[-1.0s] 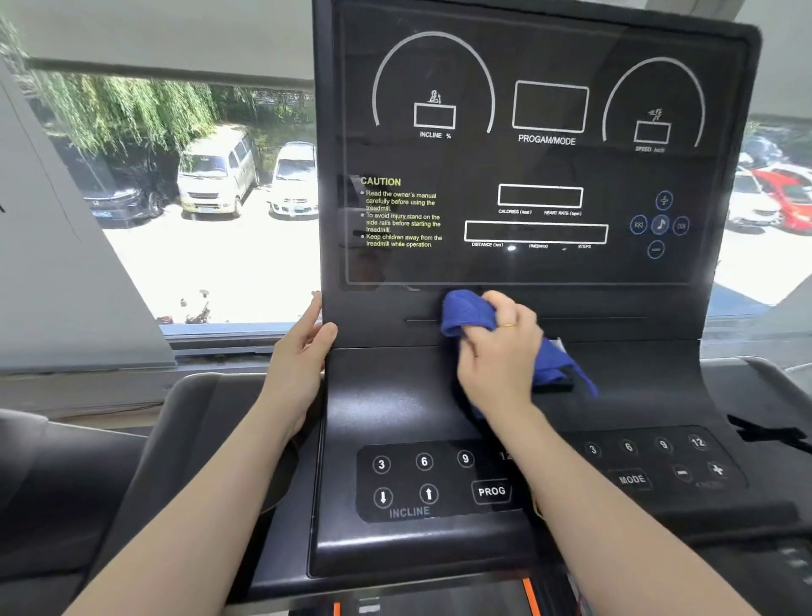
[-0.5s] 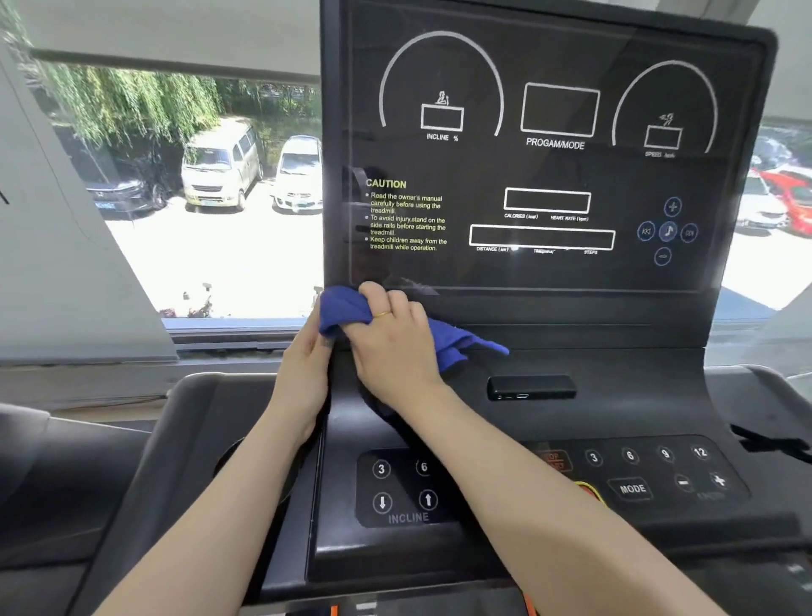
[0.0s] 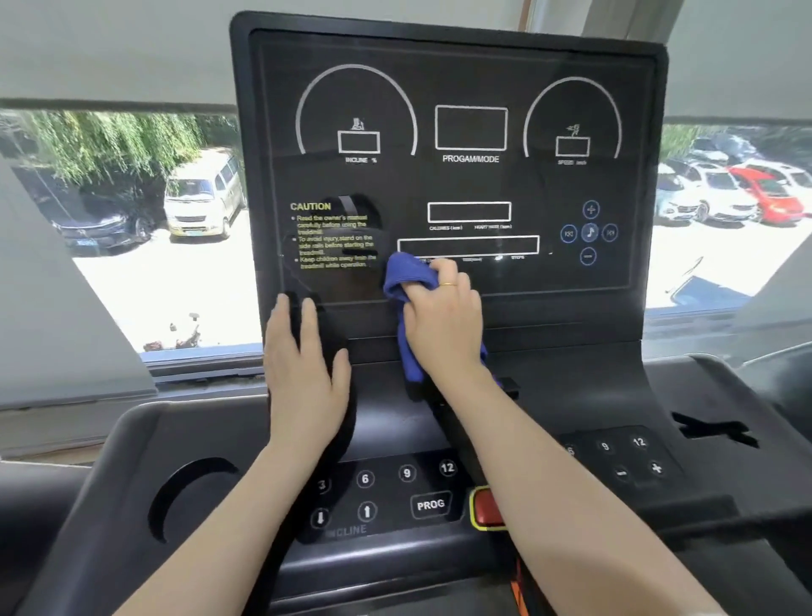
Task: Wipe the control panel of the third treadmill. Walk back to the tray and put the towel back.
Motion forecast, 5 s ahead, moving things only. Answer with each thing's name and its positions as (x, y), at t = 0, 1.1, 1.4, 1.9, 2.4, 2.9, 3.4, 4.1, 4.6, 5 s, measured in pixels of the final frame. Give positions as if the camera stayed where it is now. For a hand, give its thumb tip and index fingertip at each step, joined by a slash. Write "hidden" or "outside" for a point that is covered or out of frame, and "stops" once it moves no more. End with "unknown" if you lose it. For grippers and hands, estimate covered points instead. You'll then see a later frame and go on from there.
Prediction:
blue microfiber towel: (411, 298) (578, 361) (548, 445) (410, 479) outside outside hidden hidden hidden hidden
left hand: (336, 351)/(305, 303) (430, 378)/(420, 343) (446, 377)/(434, 327) (367, 410)/(406, 393) (303, 593)/(319, 563) outside unknown
right hand: (419, 309)/(415, 293) (587, 351)/(582, 333) (537, 418)/(524, 405) (384, 406)/(383, 420) (321, 535)/(299, 548) outside unknown

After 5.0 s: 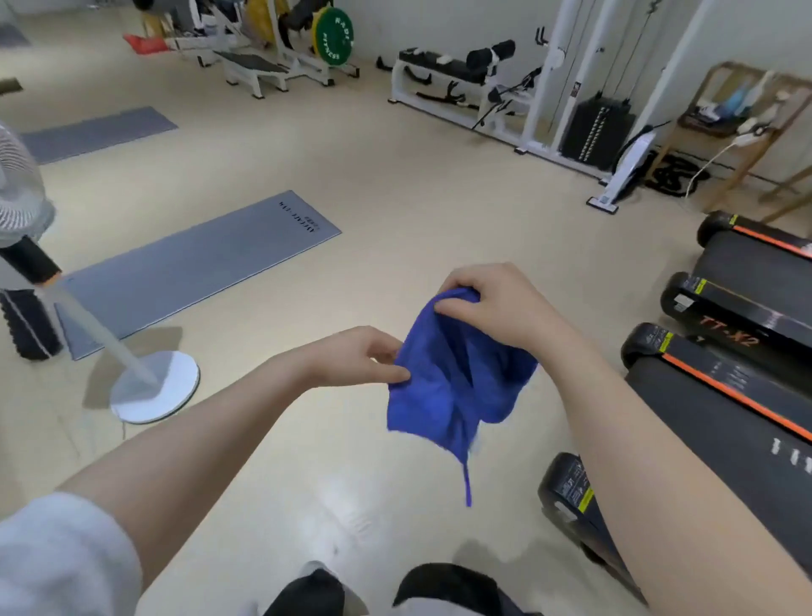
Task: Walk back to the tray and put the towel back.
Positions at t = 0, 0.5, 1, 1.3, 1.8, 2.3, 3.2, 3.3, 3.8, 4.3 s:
blue microfiber towel: (454, 375) (440, 249) (513, 149) (545, 134) (626, 99) (693, 68) (739, 53) (741, 56) (736, 84) (721, 106)
left hand: (403, 373)/(412, 378) (409, 215)/(423, 214) (514, 148)/(508, 147) (547, 123)/(543, 122) (624, 87)/(633, 83) (688, 61)/(685, 61) (740, 46)/(741, 50) (742, 50)/(744, 53) (737, 80)/(733, 82) (724, 101)/(721, 100)
right hand: (442, 297)/(442, 308) (476, 233)/(470, 245) (532, 143)/(522, 146) (574, 124)/(566, 125) (653, 93)/(648, 90) (707, 61)/(708, 60) (744, 51)/(746, 56) (747, 52)/(748, 59) (740, 77)/(735, 85) (720, 106)/(728, 108)

